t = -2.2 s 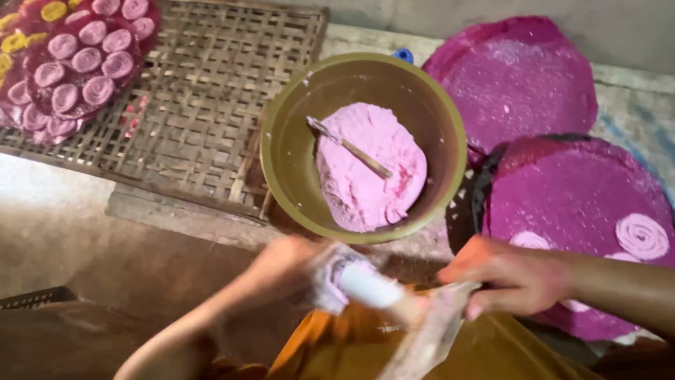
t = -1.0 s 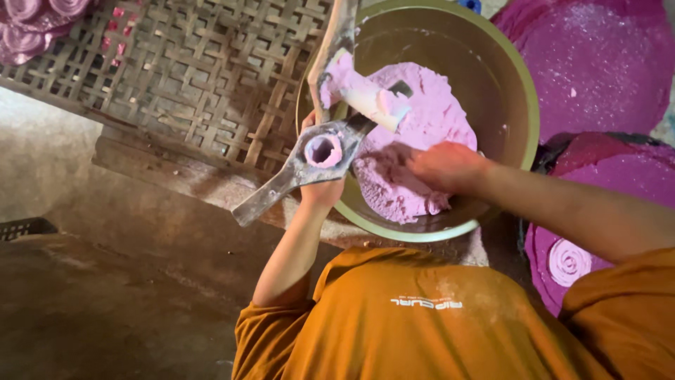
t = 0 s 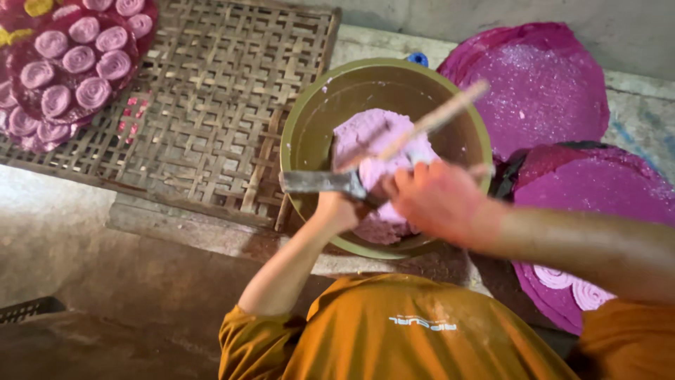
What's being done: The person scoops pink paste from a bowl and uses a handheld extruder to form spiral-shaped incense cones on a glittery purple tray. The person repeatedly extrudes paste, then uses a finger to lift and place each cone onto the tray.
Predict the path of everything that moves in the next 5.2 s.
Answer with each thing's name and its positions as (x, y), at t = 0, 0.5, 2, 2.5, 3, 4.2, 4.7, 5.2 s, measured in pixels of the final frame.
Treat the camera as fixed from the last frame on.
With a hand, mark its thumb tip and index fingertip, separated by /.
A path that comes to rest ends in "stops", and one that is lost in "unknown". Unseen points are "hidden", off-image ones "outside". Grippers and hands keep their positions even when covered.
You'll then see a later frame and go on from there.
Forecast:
extruder barrel with dark handles and gold nozzle: (353, 185) (353, 181) (329, 156) (315, 146) (397, 223) outside (665, 240) (640, 245)
wooden-handled extruder plunger: (406, 142) (402, 137) (315, 67) (326, 73) (499, 258) outside outside outside
small paste spatula: (469, 172) (467, 174) (391, 154) (376, 185) stops
round black tray lined with glittery purple sheets: (596, 227) (596, 227) (596, 227) (596, 227) (596, 227) (567, 226) (645, 224) outside
left hand: (392, 202)/(386, 162) (383, 183)/(379, 156) (342, 148)/(326, 124) (341, 165)/(326, 137) (424, 264)/(439, 227) (488, 198)/(481, 184) (569, 208)/(550, 182) (588, 176)/(602, 157)
right hand: (413, 189)/(410, 180) (409, 191)/(409, 184) (396, 172)/(388, 154) (405, 197)/(393, 165) (511, 271)/(497, 231) outside outside outside/(672, 280)

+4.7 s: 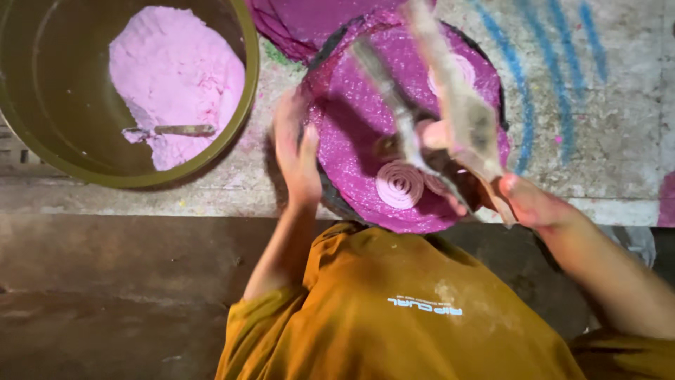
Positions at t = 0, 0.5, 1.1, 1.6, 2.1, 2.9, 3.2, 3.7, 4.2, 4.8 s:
extruder barrel with dark handles and gold nozzle: (409, 137) (371, 153) (340, 141) (341, 133) (372, 136) (408, 82) (435, 80) (366, 158) (347, 140) (361, 136)
wooden-handled extruder plunger: (467, 121) (405, 119) (370, 117) (378, 109) (409, 108) (453, 71) (494, 68) (402, 122) (369, 113) (390, 102)
round black tray lined with glittery purple sheets: (401, 121) (387, 115) stops
pink paste spiral: hidden hidden hidden (337, 159) (337, 159) (340, 162) (304, 141) hidden hidden hidden
left hand: (307, 126)/(290, 98) (286, 89)/(295, 59) (244, 62)/(263, 61) (239, 50)/(257, 46) (268, 51)/(291, 40) (352, 171)/(349, 134) (309, 149)/(307, 122) (237, 53)/(299, 18) (246, 64)/(266, 70) (240, 54)/(267, 57)
right hand: (505, 180)/(449, 161) (446, 142)/(426, 174) (413, 140)/(418, 175) (417, 130)/(421, 166) (452, 129)/(447, 173) (484, 114)/(445, 127) (520, 117)/(464, 108) (451, 138)/(427, 180) (405, 123)/(425, 164) (432, 116)/(446, 155)

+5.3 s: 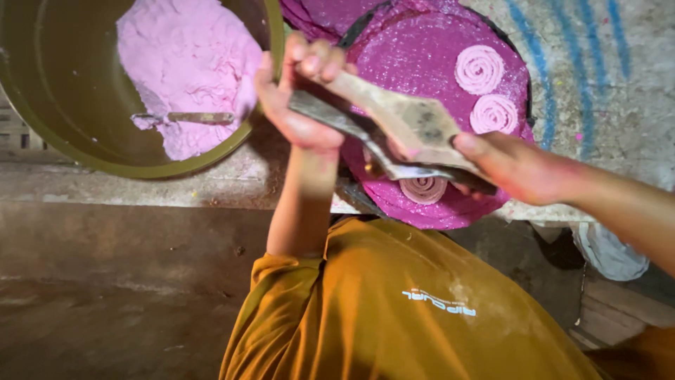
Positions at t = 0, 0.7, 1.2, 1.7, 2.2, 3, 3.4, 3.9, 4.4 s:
extruder barrel with dark handles and gold nozzle: (385, 156) (379, 150) (404, 116) (366, 159) (434, 136) (490, 160) (453, 117) (442, 83) (486, 109)
wooden-handled extruder plunger: (420, 123) (409, 122) (439, 85) (392, 125) (474, 112) (546, 142) (500, 98) (476, 68) (524, 109)
left hand: (265, 57)/(296, 64) (252, 47)/(286, 54) (296, 1)/(328, 12) (236, 50)/(269, 58) (345, 18)/(374, 32) (422, 8)/(451, 49) (402, 79)/(420, 77) (376, 111)/(382, 94) (376, 118)/(378, 109)
right hand: (466, 136)/(463, 181) (453, 133)/(452, 179) (479, 104)/(475, 138) (434, 138)/(430, 180) (511, 129)/(506, 178) (591, 170)/(546, 202) (544, 127)/(503, 156) (505, 101)/(471, 128) (551, 147)/(490, 139)

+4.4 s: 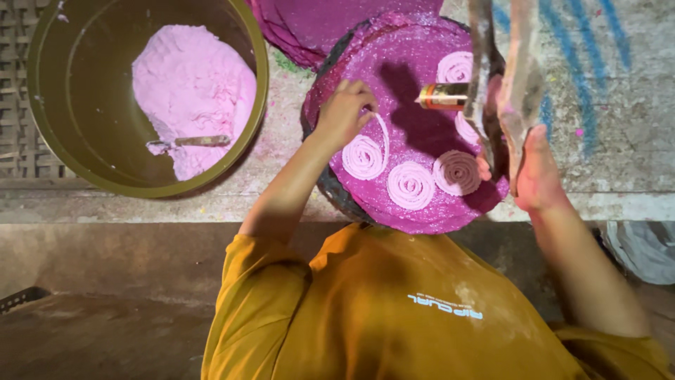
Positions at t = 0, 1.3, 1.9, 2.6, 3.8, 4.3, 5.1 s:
extruder barrel with dark handles and gold nozzle: (477, 95) (531, 117) (522, 121) (438, 119) (409, 111) (428, 95) (443, 89)
wooden-handled extruder plunger: (517, 90) (573, 116) (562, 118) (463, 93) (431, 88) (453, 69) (468, 62)
left hand: (371, 118)/(373, 109) (328, 143)/(339, 127) (333, 147)/(346, 127) (354, 31)/(381, 48) (328, 23)/(352, 40) outside/(372, 18) outside/(387, 9)
right hand: (549, 127)/(487, 125) (591, 165)/(523, 150) (580, 167)/(517, 152) (496, 103)/(495, 142) (467, 99)/(464, 126) (484, 81)/(483, 108) (500, 73)/(495, 104)

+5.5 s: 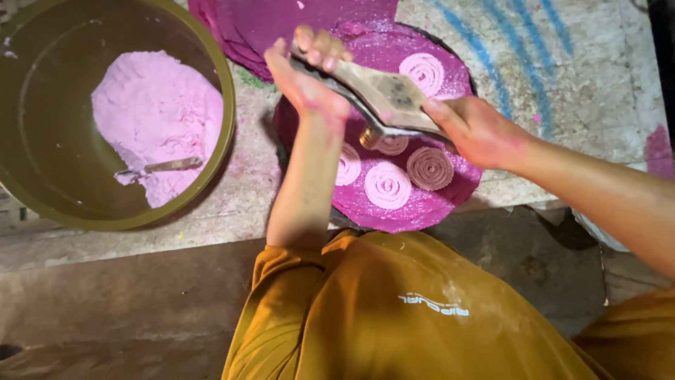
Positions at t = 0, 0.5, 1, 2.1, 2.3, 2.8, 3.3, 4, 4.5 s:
extruder barrel with dark handles and gold nozzle: (377, 123) (441, 114) (452, 119) (445, 85) (455, 90) (487, 118) (503, 129) (499, 132) (479, 124)
wooden-handled extruder plunger: (395, 97) (466, 89) (477, 92) (471, 72) (484, 78) (512, 109) (525, 125) (521, 125) (515, 108)
left hand: (281, 37)/(303, 51) (364, 23)/(381, 38) (369, 17)/(389, 33) (393, 108)/(394, 93) (379, 112)/(381, 98) (372, 134)/(375, 124) (353, 142)/(363, 128) (351, 144)/(360, 131) (394, 150)/(400, 106)
right hand: (432, 103)/(439, 136) (499, 98)/(507, 142) (512, 104)/(517, 146) (493, 94)/(491, 122) (506, 104)/(494, 130) (538, 143)/(495, 157) (548, 159)/(503, 163) (546, 164)/(499, 168) (524, 170)/(513, 164)

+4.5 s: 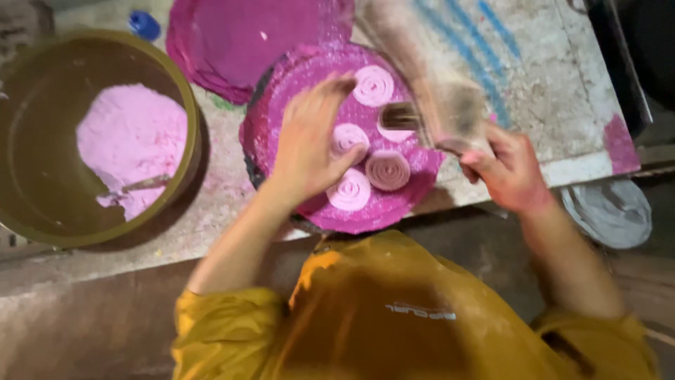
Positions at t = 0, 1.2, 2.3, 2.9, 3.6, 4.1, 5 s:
extruder barrel with dark handles and gold nozzle: (424, 118) (104, 264) outside outside outside outside outside
wooden-handled extruder plunger: (454, 100) (22, 249) outside outside outside outside outside
left hand: (348, 147)/(343, 105) (115, 292)/(127, 260) outside outside outside outside (7, 222)/outside
right hand: (464, 156)/(464, 154) (43, 211)/(2, 206) (20, 263)/outside outside outside outside (93, 197)/(99, 194)

